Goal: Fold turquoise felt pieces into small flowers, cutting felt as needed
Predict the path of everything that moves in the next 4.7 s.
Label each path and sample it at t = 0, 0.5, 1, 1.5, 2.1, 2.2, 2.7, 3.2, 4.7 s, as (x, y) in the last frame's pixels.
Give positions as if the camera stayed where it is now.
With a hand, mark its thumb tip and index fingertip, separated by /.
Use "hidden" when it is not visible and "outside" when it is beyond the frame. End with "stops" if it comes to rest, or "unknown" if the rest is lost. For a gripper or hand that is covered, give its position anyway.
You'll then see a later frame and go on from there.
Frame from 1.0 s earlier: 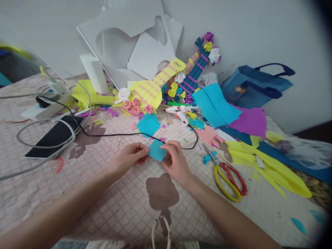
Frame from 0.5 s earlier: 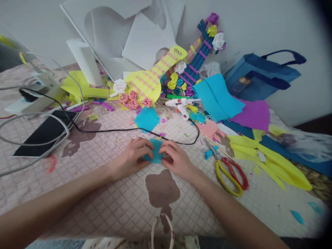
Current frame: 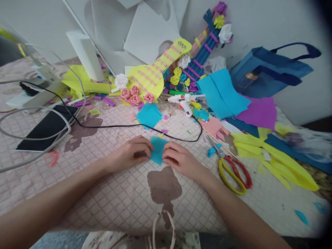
left hand: (149, 155)/(150, 159) (148, 159)/(151, 161) (152, 159)/(154, 162) (152, 157)/(153, 161) (154, 159)/(156, 157) (154, 159)/(157, 157) (154, 157)/(152, 159) stops

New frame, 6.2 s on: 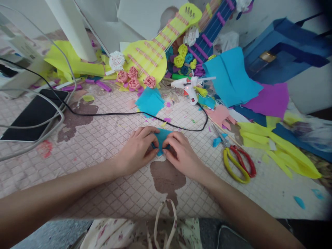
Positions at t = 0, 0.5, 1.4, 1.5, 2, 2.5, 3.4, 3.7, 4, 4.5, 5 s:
right hand: (166, 149)/(164, 149) (169, 155)/(168, 156) (166, 150)/(167, 151) (166, 150)/(167, 151) (167, 149)/(168, 151) (165, 149)/(166, 151) stops

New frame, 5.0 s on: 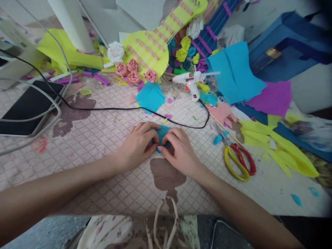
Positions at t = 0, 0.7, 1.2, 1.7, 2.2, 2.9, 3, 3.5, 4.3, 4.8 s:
left hand: (155, 143)/(156, 145) (158, 143)/(157, 134) (158, 144)/(157, 147) (159, 148)/(157, 146) (160, 149)/(156, 146) (160, 144)/(156, 144) (158, 146)/(156, 144) (153, 140)/(154, 140) (158, 130)/(156, 124) (156, 131)/(155, 128)
right hand: (161, 146)/(164, 147) (161, 149)/(165, 147) (161, 150)/(164, 146) (167, 146)/(167, 148) (165, 146)/(167, 148) (164, 145)/(166, 143) (163, 145)/(166, 143) (157, 150)/(167, 145) (169, 131)/(169, 127) (171, 130)/(172, 128)

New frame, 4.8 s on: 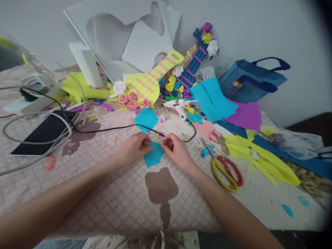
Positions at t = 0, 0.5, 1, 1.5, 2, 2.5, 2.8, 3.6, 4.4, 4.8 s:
small turquoise felt square: (154, 154) (155, 153) (161, 139) (158, 156) (160, 150) (151, 152) (155, 151) (157, 149) stops
left hand: (151, 148)/(150, 145) (153, 150)/(151, 144) (155, 143)/(152, 143) (155, 153)/(150, 154) (155, 149)/(155, 142) (152, 142)/(151, 134) (155, 145)/(153, 134) (153, 159)/(156, 155) (151, 157)/(153, 158) (152, 153)/(153, 156)
right hand: (163, 147)/(164, 144) (162, 150)/(163, 147) (169, 139)/(171, 141) (162, 149)/(164, 148) (166, 145)/(168, 142) (169, 160)/(157, 157) (166, 155)/(160, 152) (166, 157)/(163, 158) (166, 158)/(165, 160) (165, 156)/(163, 158)

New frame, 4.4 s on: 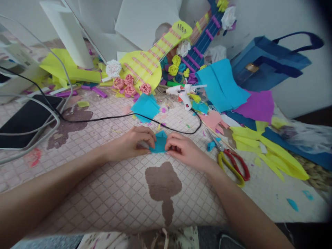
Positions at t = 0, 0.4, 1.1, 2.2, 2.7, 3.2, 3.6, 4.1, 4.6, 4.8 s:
left hand: (152, 151)/(153, 151) (153, 147)/(153, 150) (152, 147)/(152, 151) (154, 147)/(155, 149) stops
right hand: (169, 152)/(167, 154) (167, 150)/(165, 152) (169, 151)/(167, 154) (167, 149)/(166, 153) (166, 149)/(165, 151) (166, 149)/(165, 151) (166, 149)/(164, 151) (165, 149)/(162, 149) (163, 155)/(161, 151) (163, 155)/(161, 151)

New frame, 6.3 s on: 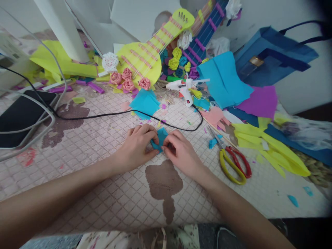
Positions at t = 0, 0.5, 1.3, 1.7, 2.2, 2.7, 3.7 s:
small turquoise felt square: (160, 140) (160, 138) (160, 138) (159, 140) (159, 140) (159, 140) (166, 145)
left hand: (155, 150)/(157, 146) (158, 149)/(157, 145) (157, 150)/(157, 144) (151, 141)/(153, 140) (154, 141)/(157, 135) (157, 146)/(159, 135) (160, 152)/(160, 133)
right hand: (165, 147)/(166, 149) (165, 146)/(166, 149) (161, 146)/(163, 144) (160, 146)/(164, 145) (165, 143)/(164, 144) (169, 145)/(165, 144) (172, 136)/(171, 133)

